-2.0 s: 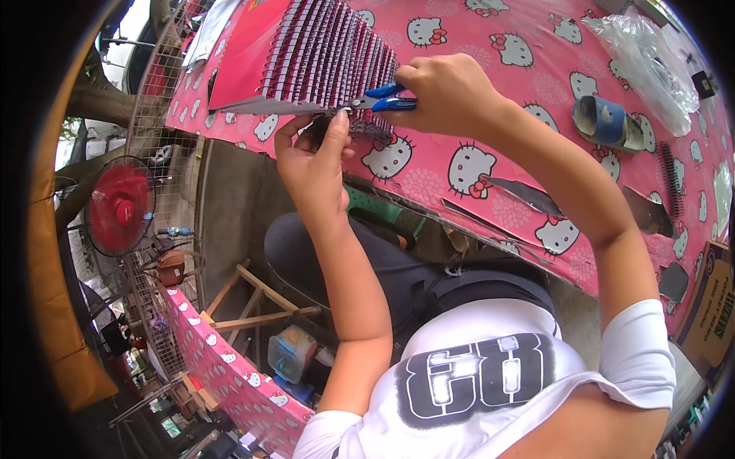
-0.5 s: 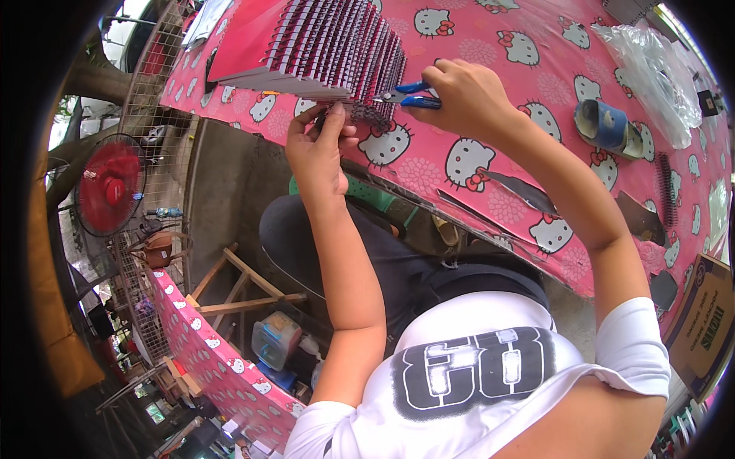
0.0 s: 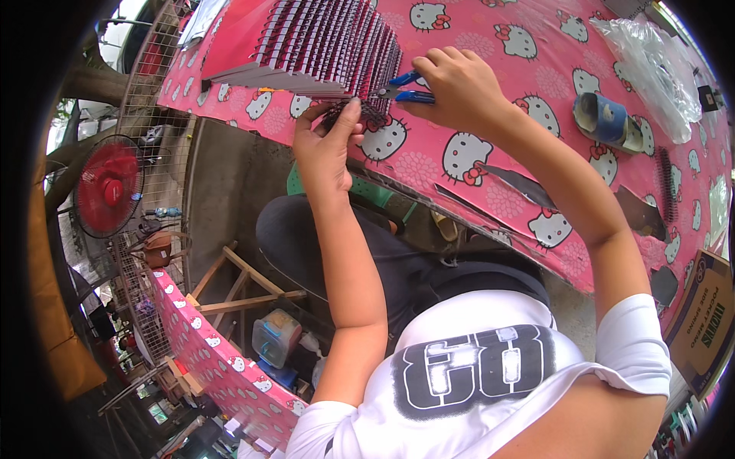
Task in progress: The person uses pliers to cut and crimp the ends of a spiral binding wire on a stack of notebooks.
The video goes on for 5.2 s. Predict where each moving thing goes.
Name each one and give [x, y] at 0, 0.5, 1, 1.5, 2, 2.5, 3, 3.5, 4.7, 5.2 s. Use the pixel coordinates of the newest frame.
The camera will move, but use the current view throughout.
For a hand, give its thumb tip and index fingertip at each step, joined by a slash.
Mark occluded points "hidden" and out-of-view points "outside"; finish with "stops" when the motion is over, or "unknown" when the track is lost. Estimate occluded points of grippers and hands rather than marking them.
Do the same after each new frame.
blue-handled cutting pliers: [402, 90] [403, 96] [397, 96] [395, 98] [403, 103] [413, 101] [411, 101] [408, 106] [408, 105] [417, 104]
bunch of black wire offcuts: [331, 117] [339, 119] [342, 118] [340, 121] [341, 121] [341, 122] [353, 121] [358, 123] [370, 123] [361, 128]
left hand: [351, 105]/[331, 105] [364, 106]/[337, 104] [365, 108]/[339, 104] [360, 109]/[340, 106] [360, 109]/[344, 106] [363, 114]/[346, 111] [375, 115]/[358, 111] [380, 118]/[365, 111] [390, 121]/[366, 114] [385, 125]/[359, 122]
right hand: [400, 98]/[424, 74] [402, 106]/[424, 81] [401, 109]/[420, 85] [397, 112]/[419, 90] [406, 119]/[429, 102] [415, 112]/[435, 93] [412, 107]/[431, 90] [411, 115]/[427, 98] [411, 111]/[429, 91] [424, 116]/[436, 88]

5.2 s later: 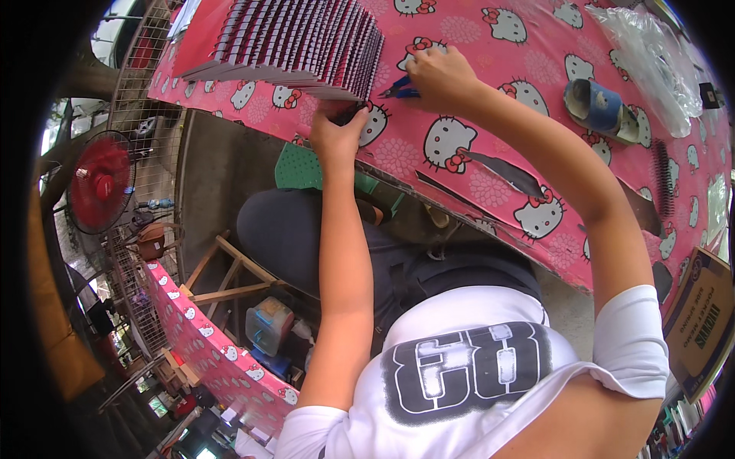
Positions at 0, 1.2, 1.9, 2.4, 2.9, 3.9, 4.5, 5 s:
blue-handled cutting pliers: [401, 88] [540, 111] [537, 137] [343, 46] [314, 67] [330, 60] [314, 69] [329, 64]
bunch of black wire offcuts: [343, 114] [557, 31] hidden hidden hidden hidden hidden hidden
left hand: [368, 110]/[341, 108] [574, 25]/[565, 20] unknown
right hand: [409, 100]/[421, 72] [545, 95]/[520, 113] [549, 135]/[522, 125] [347, 74]/[342, 12] [307, 39]/[327, 71] [320, 78]/[327, 48] [320, 70]/[341, 71] [327, 79]/[336, 62]

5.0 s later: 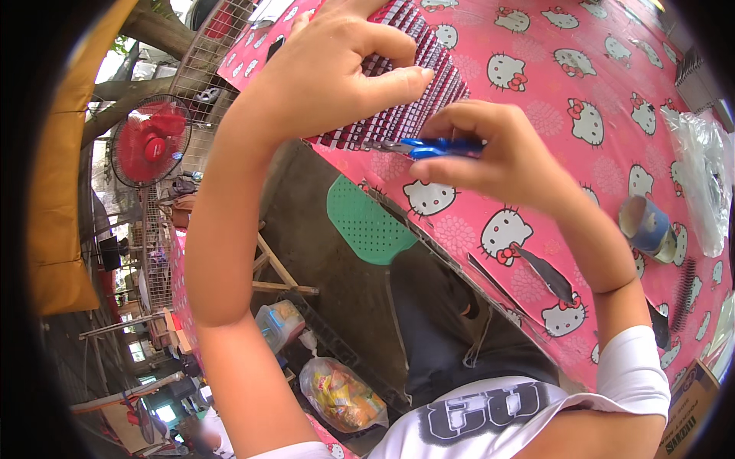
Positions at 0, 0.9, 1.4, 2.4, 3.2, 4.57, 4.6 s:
blue-handled cutting pliers: [423, 148] [426, 146] [440, 152] [426, 169] [448, 158] [444, 153] [445, 152]
left hand: [412, 81]/[389, 63] [336, 131]/[410, 100] [351, 138]/[398, 114] [348, 116]/[400, 105] [365, 116]/[414, 111] [362, 122]/[416, 111] [362, 122]/[415, 111]
right hand: [419, 168]/[428, 144] [426, 167]/[439, 122] [439, 173]/[451, 130] [430, 185]/[447, 179] [443, 179]/[456, 144] [441, 169]/[453, 138] [440, 170]/[452, 142]

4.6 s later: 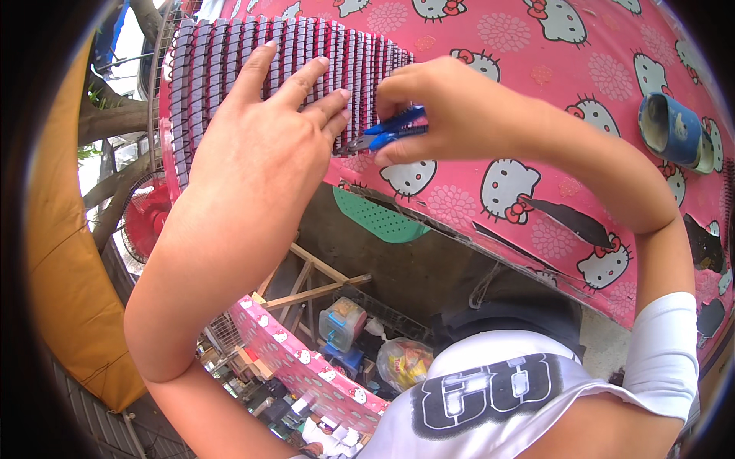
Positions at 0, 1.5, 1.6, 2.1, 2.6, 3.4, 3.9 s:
blue-handled cutting pliers: [388, 131] [404, 139] [396, 138] [407, 136] [411, 136] [415, 128] [418, 130]
left hand: [273, 154]/[329, 104] [297, 159]/[352, 100] [304, 161]/[347, 100] [322, 150]/[352, 105] [316, 139]/[375, 100] [332, 139]/[367, 99] [342, 141]/[382, 99]
right hand: [389, 156]/[393, 114] [410, 159]/[409, 113] [405, 160]/[402, 112] [409, 154]/[402, 106] [411, 156]/[423, 126] [425, 145]/[412, 105] [422, 153]/[419, 114]

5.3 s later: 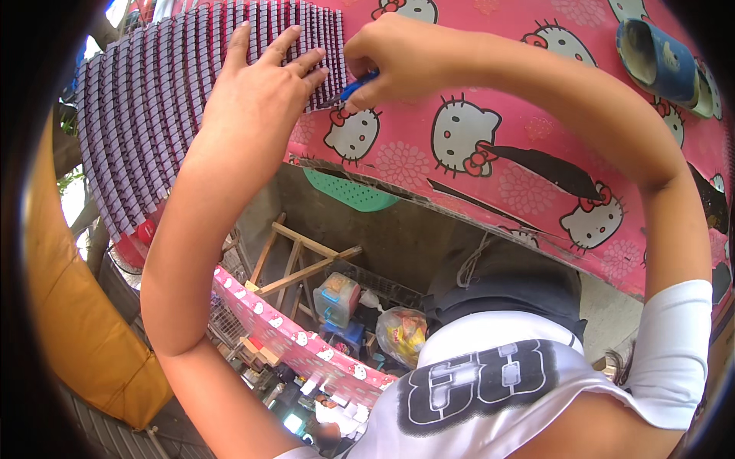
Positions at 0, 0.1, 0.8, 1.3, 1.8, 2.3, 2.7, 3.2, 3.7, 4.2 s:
blue-handled cutting pliers: [354, 88] [343, 95] [384, 98] [365, 89] [370, 87] [368, 91] [367, 95] [348, 101] [383, 77] [419, 55]
left hand: [272, 109]/[315, 66] [273, 109]/[313, 67] [285, 108]/[322, 66] [277, 104]/[326, 64] [298, 98]/[330, 64] [298, 94]/[340, 69] [303, 89]/[337, 70] [311, 104]/[338, 78] [326, 111]/[334, 80] [311, 145]/[280, 120]
right hand: [363, 107]/[362, 75] [360, 110]/[374, 84] [344, 103]/[379, 88] [351, 105]/[359, 69] [384, 86]/[343, 55] [372, 98]/[377, 74] [376, 87]/[354, 61] [365, 91]/[364, 74] [359, 96]/[378, 83] [444, 70]/[446, 36]

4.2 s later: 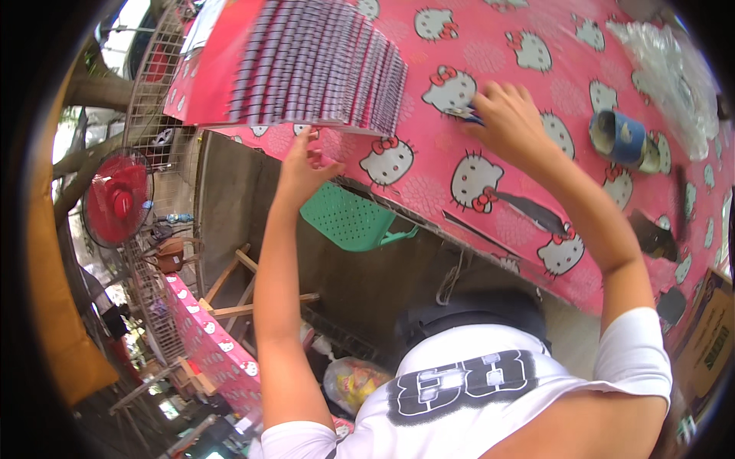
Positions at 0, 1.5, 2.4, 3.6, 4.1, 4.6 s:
blue-handled cutting pliers: [469, 115] [496, 121] [496, 121] [496, 121] [493, 124] [453, 58]
stack of pink spiral notebooks: [304, 71] [374, 45] [315, 48] [305, 39] [324, 59] [324, 59]
left hand: [341, 163]/[319, 134] [358, 125]/[346, 103] [286, 149]/[320, 111] [212, 103]/[248, 102] [378, 93]/[281, 106] [339, 104]/[299, 102]
right hand: [469, 132]/[477, 108] [448, 74]/[429, 82] outside/[413, 33] outside [499, 136]/[497, 88] [424, 91]/[429, 33]

